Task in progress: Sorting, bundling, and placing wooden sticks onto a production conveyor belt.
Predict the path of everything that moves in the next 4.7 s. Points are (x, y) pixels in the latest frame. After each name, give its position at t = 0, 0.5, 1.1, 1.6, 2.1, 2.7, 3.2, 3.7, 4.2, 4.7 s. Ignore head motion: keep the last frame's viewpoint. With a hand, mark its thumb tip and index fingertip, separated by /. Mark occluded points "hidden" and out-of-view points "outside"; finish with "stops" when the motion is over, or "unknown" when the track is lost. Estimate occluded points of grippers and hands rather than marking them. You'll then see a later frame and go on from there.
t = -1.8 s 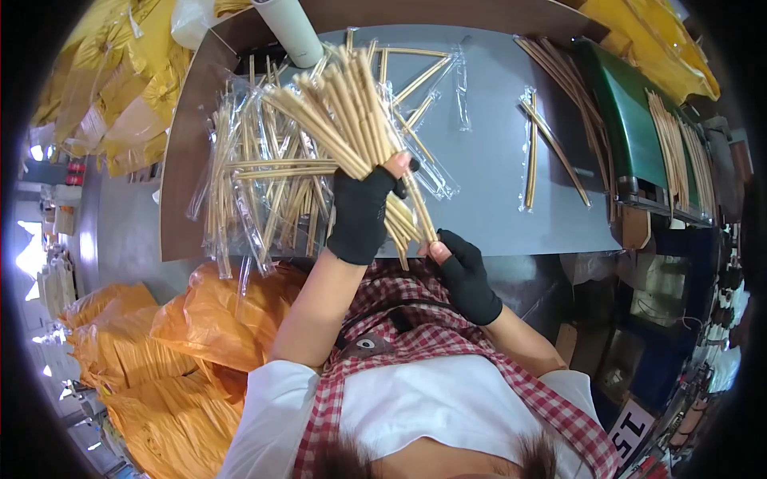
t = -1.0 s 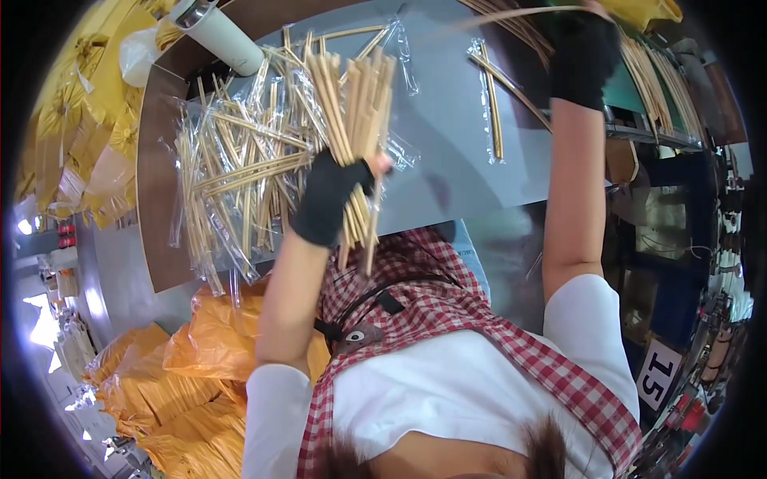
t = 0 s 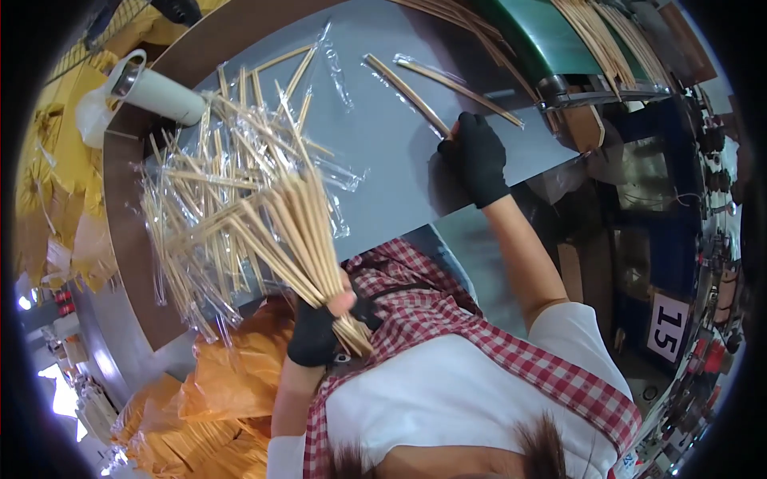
bundle of wooden sticks: (309, 261) (270, 250) (274, 249) (281, 244) (284, 244) (253, 175) (284, 217) (308, 227) (305, 225) (275, 269)
plastic-wrapped pair of sticks: (410, 96) (385, 127) (408, 110) stops
plastic-wrapped pair of sticks: (463, 89) (463, 89) (458, 88) (442, 112) (443, 121) (320, 200) (336, 235) (340, 253) hidden hidden
left hand: (347, 296)/(341, 281) (312, 271)/(299, 245) (314, 273)/(304, 251) (314, 262)/(304, 243) (317, 259)/(307, 239) (286, 173)/(279, 163) (323, 241)/(314, 223) (324, 250)/(315, 230) (328, 246)/(319, 226) (323, 291)/(319, 275)
right hand: (450, 142)/(460, 132) (448, 143)/(439, 133) (481, 133)/(486, 118) (470, 127)/(471, 131) (455, 139)/(458, 144) (361, 273)/(367, 284) (365, 231)/(362, 226) outside (317, 167)/(326, 180) (486, 64)/(486, 55)

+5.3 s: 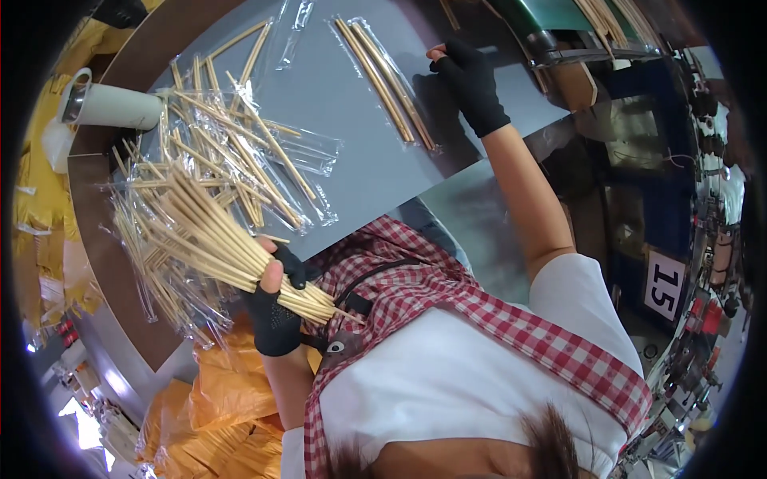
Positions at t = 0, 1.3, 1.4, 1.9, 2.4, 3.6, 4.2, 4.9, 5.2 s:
bundle of wooden sticks: (240, 257) (228, 201) (241, 209) (275, 230) (201, 198) (229, 229) (212, 192) (211, 199) (217, 207)
plastic-wrapped pair of sticks: (397, 84) (310, 185) (303, 178) (321, 243) hidden hidden hidden hidden hidden
plastic-wrapped pair of sticks: hidden hidden hidden hidden hidden (410, 22) (288, 202) (279, 213) (275, 205)
left hand: (276, 267)/(271, 247) (279, 202)/(262, 189) (290, 217)/(272, 201) (319, 257)/(292, 220) (237, 222)/(223, 208) (271, 250)/(262, 224) (231, 170)/(227, 158) (226, 174)/(213, 159) (243, 186)/(233, 170)
right hand: (436, 55)/(433, 55) (354, 262)/(358, 273) (350, 256)/(352, 262) (285, 185)/(272, 177) outside (442, 46)/(447, 40) (348, 208)/(335, 213) (345, 252)/(351, 264) (348, 257)/(357, 266)

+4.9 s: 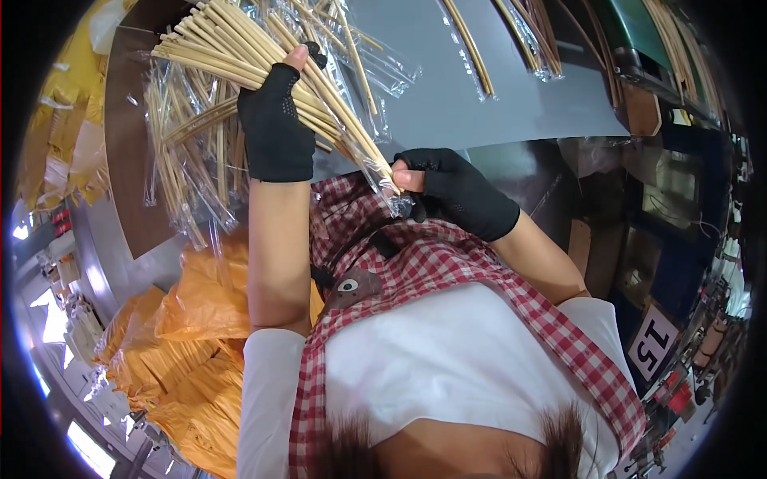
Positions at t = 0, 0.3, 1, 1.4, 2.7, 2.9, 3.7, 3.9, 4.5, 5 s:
bundle of wooden sticks: (270, 78) (274, 86) (338, 114) (201, 93) (301, 83) (350, 21) (317, 28) (320, 65) (304, 78) (192, 83)
plastic-wrapped pair of sticks: (342, 110) (340, 101) (390, 132) hidden hidden hidden hidden hidden hidden hidden
plastic-wrapped pair of sticks: (515, 29) (515, 29) (515, 29) (515, 29) (482, 18) (447, 39) (376, 47) (369, 73) (361, 95) hidden
single wooden stick: hidden hidden (436, 30) (426, 149) hidden hidden hidden hidden hidden hidden
single wooden stick: hidden hidden hidden hidden hidden hidden hidden hidden outside (410, 136)
left hand: (299, 55)/(286, 42) (315, 71)/(306, 56) (374, 141)/(353, 107) (208, 65)/(212, 59) (342, 89)/(340, 73) (385, 10)/(385, 8) (370, 30)/(346, 11) (380, 83)/(358, 60) (339, 110)/(320, 76) (198, 59)/(202, 53)
right hand: (398, 172)/(397, 189) (399, 179)/(402, 194) outside (429, 70)/(430, 86) (508, 53)/(501, 55) (480, 78)/(471, 78) (427, 139)/(417, 159) (419, 131)/(416, 148) outside (395, 55)/(392, 71)

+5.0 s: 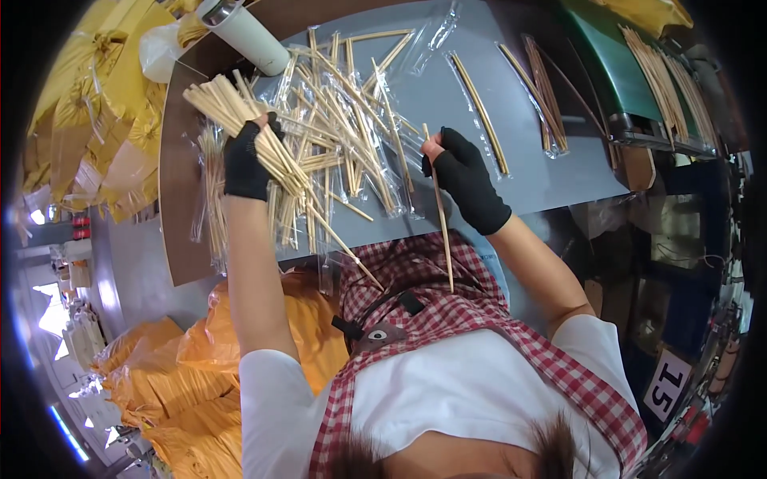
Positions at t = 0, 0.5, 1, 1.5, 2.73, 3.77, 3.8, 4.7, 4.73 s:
bundle of wooden sticks: (252, 138) (404, 217) (383, 240) (274, 291) (291, 247) (173, 230) (171, 231) (187, 216) (189, 214)
single wooden stick: hidden hidden hidden (346, 236) (283, 225) (197, 190) (194, 191) (209, 171) (210, 169)
single wooden stick: hidden hidden hidden hidden hidden (334, 129) (369, 87) (374, 55) (374, 55)
left hand: (260, 117)/(261, 112) (425, 246)/(422, 222) (390, 260)/(395, 239) (258, 276)/(263, 266) (252, 223)/(272, 188) (146, 235)/(156, 217) (143, 237)/(153, 218) (149, 218)/(159, 202) (151, 217)/(158, 203)
right hand: (430, 141)/(427, 153) (414, 156)/(415, 150) (446, 154)/(431, 153) (366, 270)/(367, 272) (324, 254)/(336, 250) (413, 128)/(407, 122) (456, 103)/(442, 101) (231, 194)/(241, 190) (235, 192)/(243, 187)

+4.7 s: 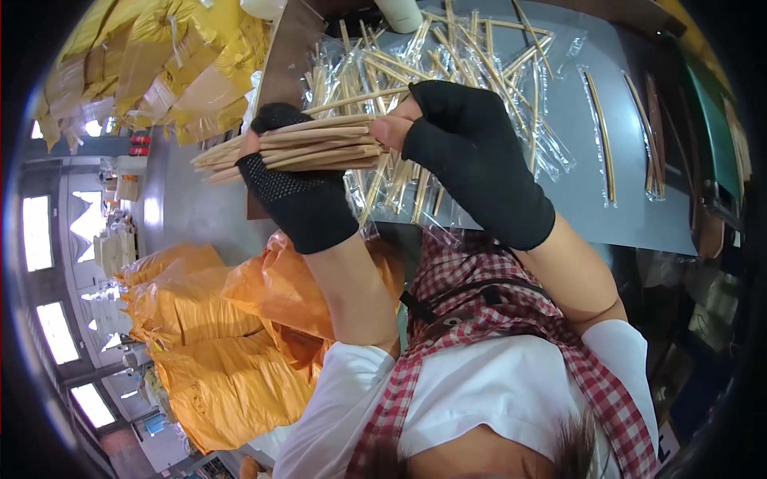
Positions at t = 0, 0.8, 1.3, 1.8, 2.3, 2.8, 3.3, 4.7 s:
bundle of wooden sticks: (300, 146) (276, 159) (240, 169) (286, 138) (346, 116) (333, 131) (311, 150) (320, 147)
single wooden stick: (338, 104) (295, 102) (273, 102) (329, 79) (401, 85) (386, 88) (330, 97) (349, 96)
single wooden stick: hidden (440, 94) (636, 87) (574, 55) (508, 35) stops
left hand: (249, 139)/(263, 125) (230, 158)/(239, 140) (221, 143)/(220, 123) (245, 119)/(248, 107) (298, 108)/(336, 79) (276, 123)/(303, 91) (238, 142)/(261, 102) (264, 132)/(277, 127)
right hand: (387, 135)/(392, 133) (578, 86)/(568, 90) (679, 143)/(677, 134) (436, 215)/(427, 195) (437, 138)/(447, 110) (463, 169)/(466, 148) (478, 173)/(480, 144) (652, 381)/(694, 249)

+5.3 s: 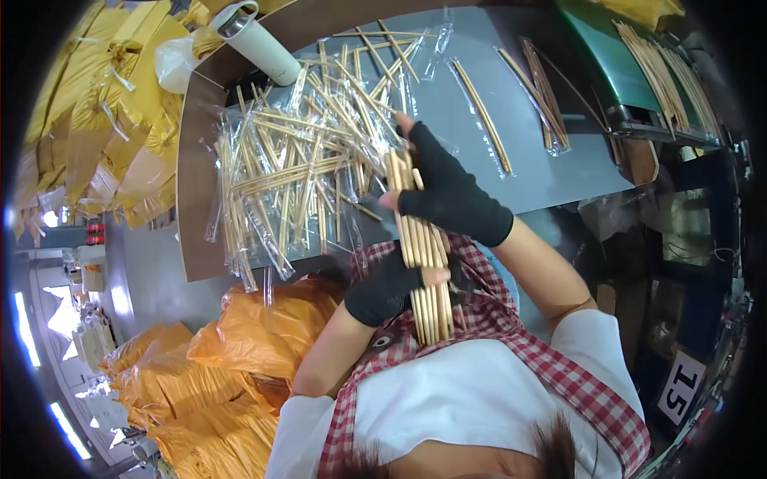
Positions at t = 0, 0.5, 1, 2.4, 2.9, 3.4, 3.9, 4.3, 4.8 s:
bundle of wooden sticks: (422, 249) (442, 242) (475, 128) (464, 162) (456, 163) (517, 245) (517, 125) (458, 173) (452, 119)
left hand: (442, 272)/(447, 245) (455, 228)/(460, 222) (456, 176)/(426, 121) (498, 162)/(478, 116) (480, 169)/(470, 122) (553, 259)/(538, 263) (494, 226)/(494, 217) (495, 190)/(476, 128) (456, 129)/(446, 104)
right hand: (388, 206)/(404, 115) (454, 162)/(443, 119) (452, 185)/(456, 153) (446, 201)/(440, 177) (445, 203)/(440, 177) (459, 189)/(466, 158) (482, 151)/(479, 128) (452, 174)/(444, 150) (458, 149)/(449, 139)

